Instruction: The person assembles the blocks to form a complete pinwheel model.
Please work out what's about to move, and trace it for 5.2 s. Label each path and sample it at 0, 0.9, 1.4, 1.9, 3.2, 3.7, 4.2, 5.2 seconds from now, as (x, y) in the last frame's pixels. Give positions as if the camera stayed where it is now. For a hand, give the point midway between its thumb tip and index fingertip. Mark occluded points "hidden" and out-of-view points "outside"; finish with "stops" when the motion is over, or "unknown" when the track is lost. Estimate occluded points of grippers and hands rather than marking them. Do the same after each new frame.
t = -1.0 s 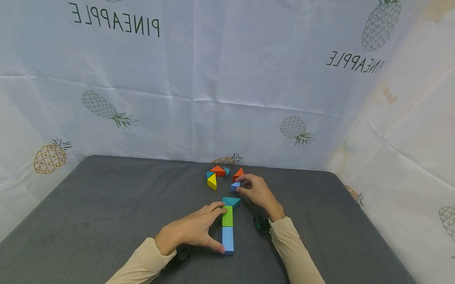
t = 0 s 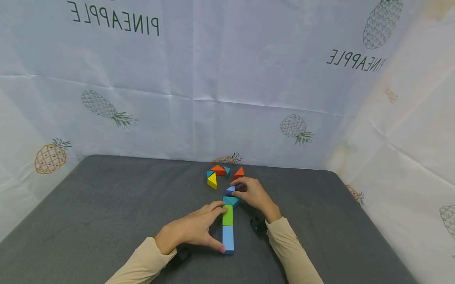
right hand: (230, 192) (230, 190) (229, 192) (228, 194) (229, 190) (234, 185) (237, 180) (237, 175)

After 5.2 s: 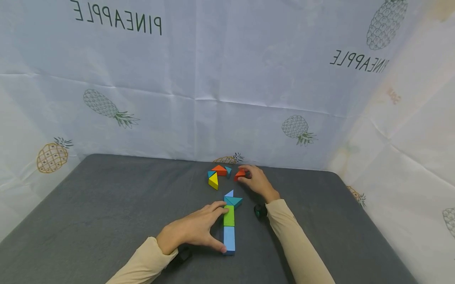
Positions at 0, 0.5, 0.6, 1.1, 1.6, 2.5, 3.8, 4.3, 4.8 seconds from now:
red-orange triangular block: (240, 174) (240, 175) (240, 175) (239, 177) (235, 180) (230, 185) (227, 188) stops
right hand: (238, 175) (238, 176) (238, 176) (237, 179) (233, 182) (228, 183) (225, 188) stops

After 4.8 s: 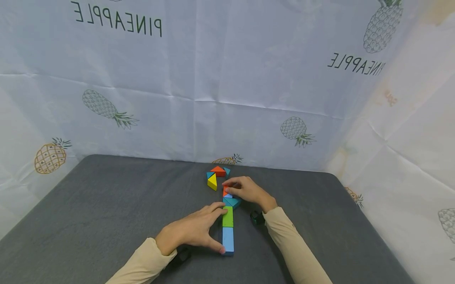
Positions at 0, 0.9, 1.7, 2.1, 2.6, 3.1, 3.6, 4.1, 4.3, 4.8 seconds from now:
right hand: (223, 189) (225, 189) (228, 194) (228, 197) (227, 204) stops

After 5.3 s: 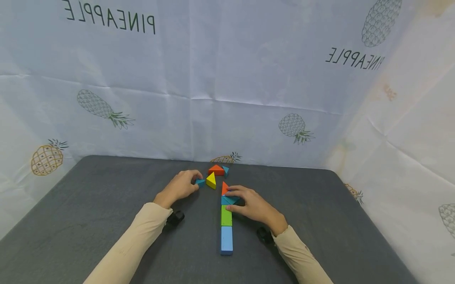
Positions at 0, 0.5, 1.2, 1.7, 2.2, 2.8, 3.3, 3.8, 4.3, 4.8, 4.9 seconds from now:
small teal-blue triangular block: (200, 182) (204, 188) (208, 190) (214, 192) (218, 193) stops
left hand: (199, 184) (203, 188) (207, 191) (213, 192) (216, 194) (217, 193) (217, 193) (218, 194) (215, 190) (212, 186) (213, 185)

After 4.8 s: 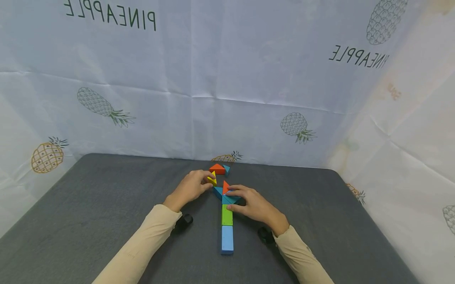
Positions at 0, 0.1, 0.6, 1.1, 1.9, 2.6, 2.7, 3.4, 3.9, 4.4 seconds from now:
yellow triangular block: (213, 178) (213, 178) (213, 179) (212, 178) (210, 179) (209, 180) (208, 180) (207, 181) (205, 183) (205, 188)
left hand: (213, 185) (213, 185) (215, 184) (214, 184) (210, 181) (209, 183) (209, 183) (206, 184) (204, 186) (202, 191)

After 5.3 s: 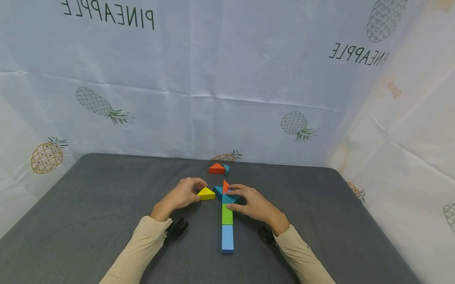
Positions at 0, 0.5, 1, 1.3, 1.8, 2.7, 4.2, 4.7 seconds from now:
left hand: (202, 194) (206, 195) (209, 194) (209, 193) (213, 193) (213, 192) (216, 177) (222, 172)

